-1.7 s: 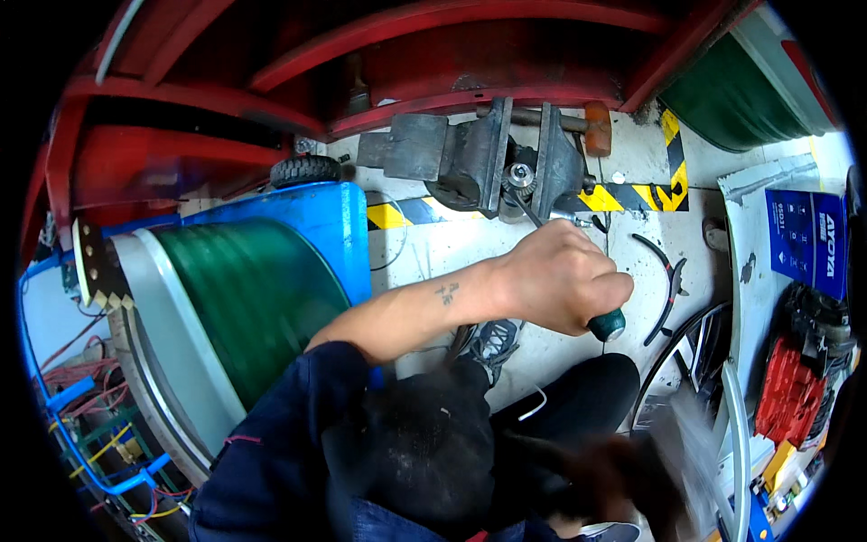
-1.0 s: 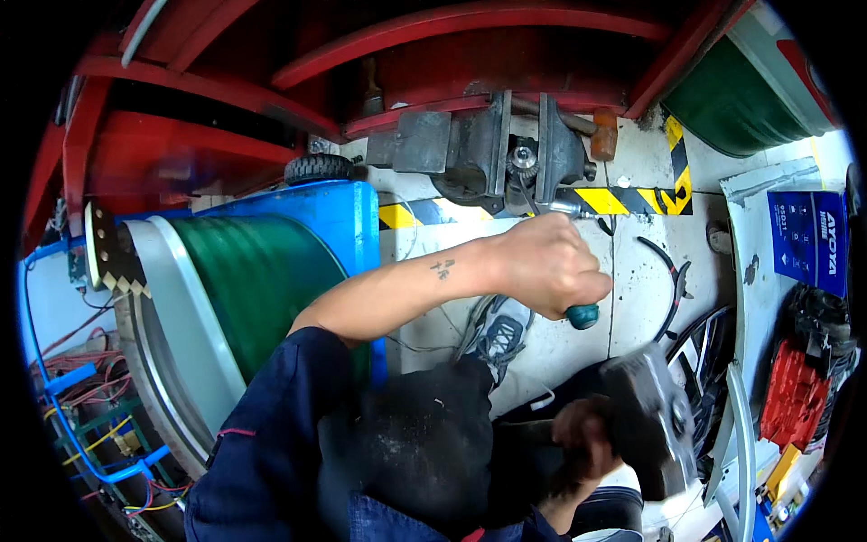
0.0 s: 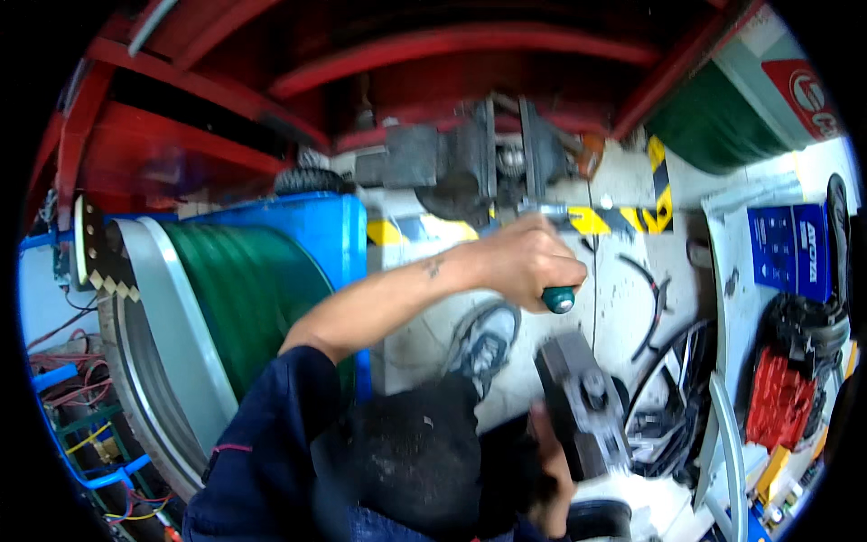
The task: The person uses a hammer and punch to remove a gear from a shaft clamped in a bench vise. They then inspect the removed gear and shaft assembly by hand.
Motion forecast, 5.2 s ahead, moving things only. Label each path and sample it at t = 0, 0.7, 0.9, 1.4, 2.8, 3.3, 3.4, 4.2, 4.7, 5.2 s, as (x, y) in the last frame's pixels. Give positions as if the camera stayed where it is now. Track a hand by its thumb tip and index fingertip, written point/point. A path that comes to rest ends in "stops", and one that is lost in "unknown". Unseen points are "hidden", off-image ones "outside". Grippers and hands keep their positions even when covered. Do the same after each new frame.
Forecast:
green-handled screwdriver: (539, 247) (560, 361) (554, 314) (544, 318) (534, 261) (532, 263) (534, 263) (592, 331) (574, 251) (575, 246)
steel sledge hammer with wooden handle: (576, 413) (621, 311) (612, 309) (619, 299) (615, 283) stops
left hand: (556, 293)/(555, 284) (590, 369)/(574, 350) (557, 328)/(573, 303) (554, 336)/(572, 310) (566, 331)/(576, 321) (563, 334)/(573, 322) (565, 335)/(577, 321) (628, 367)/(618, 358) (473, 61)/(474, 67) (472, 98)/(452, 127)
right hand: (536, 413)/(544, 401) (605, 311)/(610, 309) (600, 314)/(618, 301) (611, 292)/(631, 286) (580, 289)/(575, 284) (579, 290)/(574, 284) (580, 289)/(575, 284) (585, 304)/(577, 296) (580, 267)/(567, 229) (581, 269)/(570, 239)

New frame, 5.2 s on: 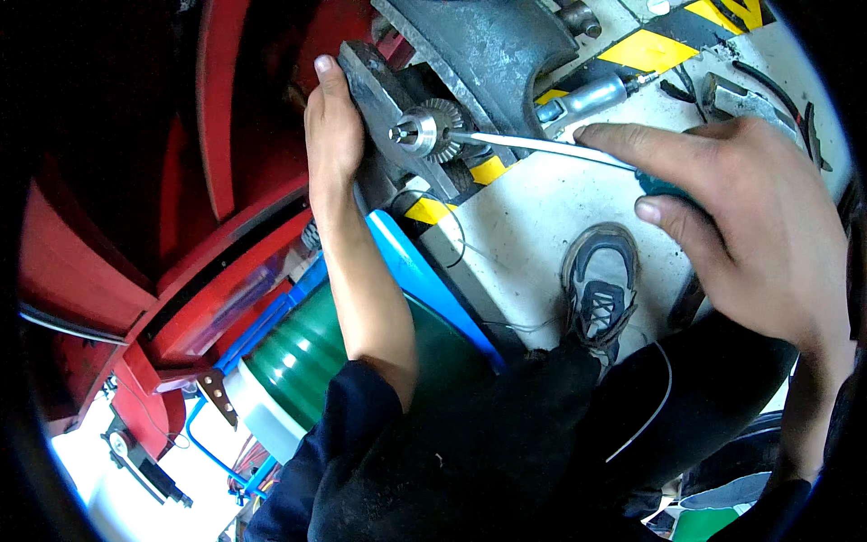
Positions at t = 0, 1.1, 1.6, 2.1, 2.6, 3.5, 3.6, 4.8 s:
green-handled screwdriver: (626, 167) (614, 221) (584, 256) (567, 266) (558, 266) (740, 94) (737, 95) (748, 94)
left hand: (324, 60)/(369, 82) (366, 103)/(389, 130) (375, 101)/(392, 123) (368, 102)/(391, 129) (357, 108)/(380, 128) (326, 124)/(377, 116) (326, 124)/(376, 116) (334, 118)/(373, 113)
right hand: (655, 213)/(610, 154) (653, 277)/(629, 174) (610, 326)/(593, 244) (587, 335)/(581, 254) (586, 351)/(572, 260) (739, 118)/(738, 96) (736, 122)/(739, 101) (745, 124)/(758, 99)

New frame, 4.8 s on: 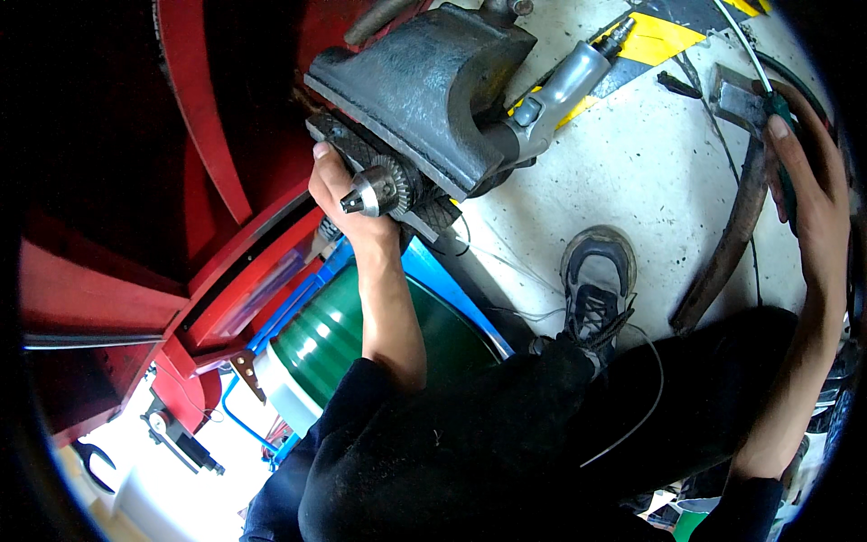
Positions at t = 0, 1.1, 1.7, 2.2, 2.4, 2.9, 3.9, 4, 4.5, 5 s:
green-handled screwdriver: (768, 89) (535, 274) (515, 236) (552, 203) (520, 219) (480, 255) (494, 229) (490, 228) (505, 237) (499, 248)
steel sledge hammer with wooden handle: (752, 176) (752, 176) (752, 176) (752, 176) (752, 176) (752, 176) (760, 135) (776, 124) (652, 514) outside
left hand: (313, 150)/(352, 135) (316, 143)/(359, 152) (337, 160)/(331, 148) (373, 115)/(363, 102) (353, 116)/(349, 106) (393, 191)/(333, 166) (551, 319)/(558, 314) (553, 324)/(553, 318) (572, 302)/(552, 309) (579, 331)/(547, 330)
right hand: (762, 129)/(782, 95) (585, 337)/(580, 265) (570, 235)/(572, 193) (554, 222)/(566, 180) (528, 236)/(533, 200) (507, 269)/(527, 206) (739, 111)/(777, 107) (763, 96)/(782, 93) (647, 497)/(646, 506) (627, 533)/(626, 538)

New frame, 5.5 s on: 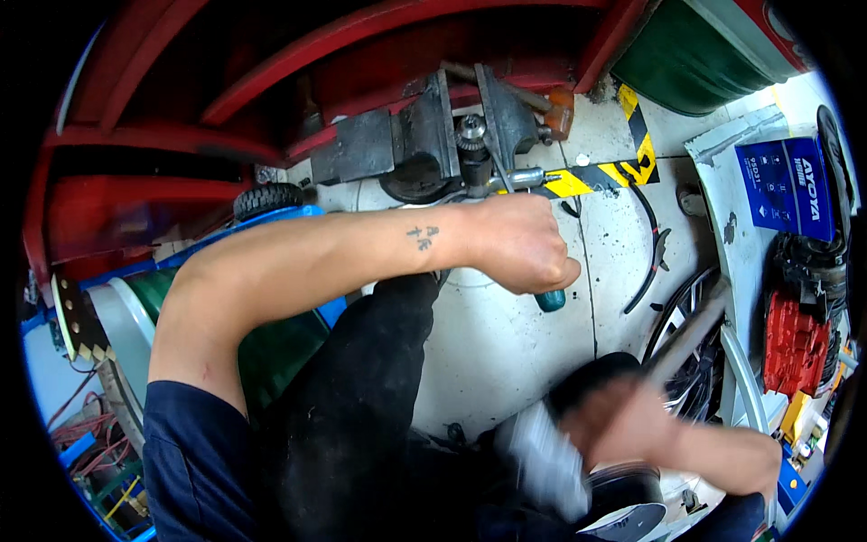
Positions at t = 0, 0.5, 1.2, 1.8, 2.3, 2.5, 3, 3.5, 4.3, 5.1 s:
green-handled screwdriver: (519, 213) (492, 213) (498, 206) (497, 204) (493, 207) (488, 205) (484, 204) (490, 195) (482, 176) (528, 142)
steel sledge hammer with wooden handle: (610, 417) (619, 359) (636, 361) (601, 437) (605, 442) (608, 457) (596, 462) (606, 451) (621, 313) (649, 414)
left hand: (536, 261)/(525, 253) (532, 248)/(522, 242) (525, 251)/(520, 247) (520, 251)/(514, 244) (503, 257)/(508, 246) (504, 260)/(511, 249) (495, 252)/(501, 243) (500, 246)/(505, 237) (497, 233)/(510, 223) (556, 169)/(550, 154)
right hand: (583, 419)/(596, 417) (599, 407)/(606, 398) (611, 380)/(618, 365) (574, 452)/(582, 446) (571, 457)/(577, 453) (574, 453)/(583, 449) (556, 470)/(569, 469) (570, 456)/(583, 450) (593, 343)/(600, 314) (616, 415)/(629, 400)

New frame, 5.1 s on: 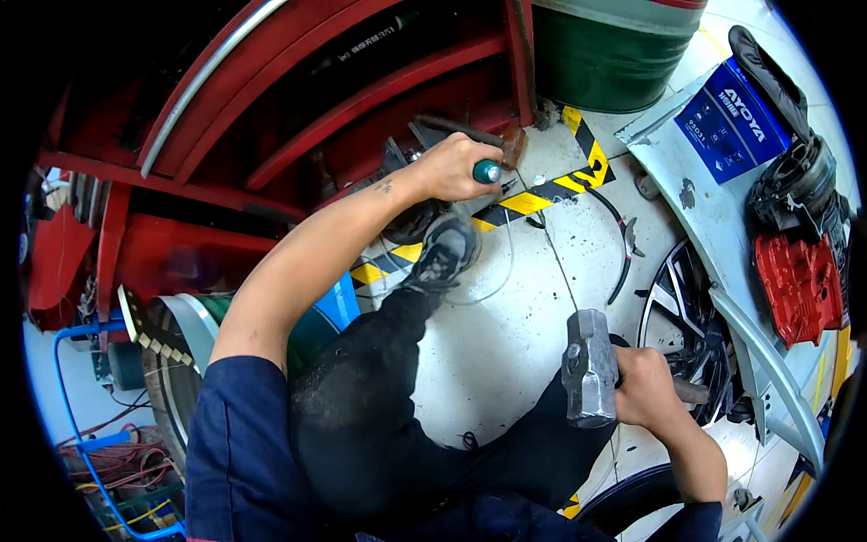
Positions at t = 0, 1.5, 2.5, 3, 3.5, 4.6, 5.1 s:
green-handled screwdriver: (470, 168) (480, 140) (456, 163) (468, 169) (451, 163) (427, 161) (423, 157)
steel sledge hammer with wooden handle: (620, 375) (575, 267) (602, 235) (591, 168) (570, 173) (566, 166) (563, 124)
left hand: (495, 182)/(489, 173) (538, 153)/(522, 131) (505, 166)/(495, 157) (496, 169)/(493, 158) (487, 163)/(484, 153) (462, 152)/(459, 143) (462, 153)/(457, 137)
right hand: (593, 384)/(606, 370) (567, 258)/(572, 267) (585, 226)/(588, 236) (588, 154)/(584, 172) (567, 162)/(565, 175) (557, 154)/(557, 164) (551, 113)/(547, 123)

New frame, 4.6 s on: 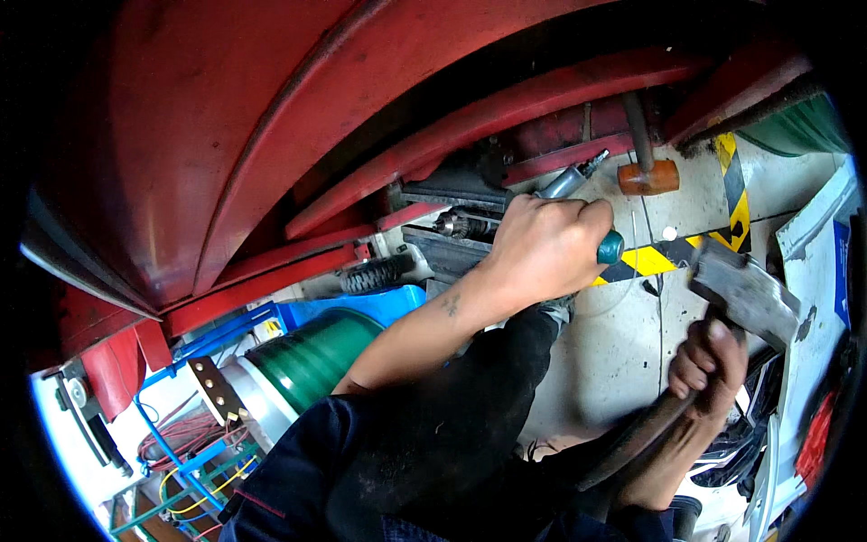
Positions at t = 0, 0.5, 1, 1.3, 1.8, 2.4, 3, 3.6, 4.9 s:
green-handled screwdriver: (535, 233) (529, 227) (525, 220) (493, 228) (569, 294) (609, 284) stops
steel sledge hammer with wooden handle: (715, 346) (743, 339) (788, 465) (658, 379) (687, 323) (698, 320) (708, 317) (705, 316) (693, 333)
silver air drill with geared chuck: (490, 224) (490, 224) (490, 224) (490, 224) (490, 224) (490, 224) (492, 218) (482, 214) (481, 203)
left hand: (591, 242)/(588, 228) (590, 246)/(586, 218) (573, 234)/(567, 215) (535, 233)/(529, 217) (590, 328)/(610, 291) (572, 233)/(571, 206) (420, 209)/(403, 210) (391, 200)/(381, 213) (397, 206)/(409, 204)
right hand: (715, 321)/(707, 322) (741, 303)/(727, 301) (809, 410)/(798, 400) (629, 359)/(635, 371) (679, 332)/(693, 318) (693, 326)/(708, 316) (707, 322)/(721, 307) (704, 317)/(719, 304) (533, 205)/(514, 173)

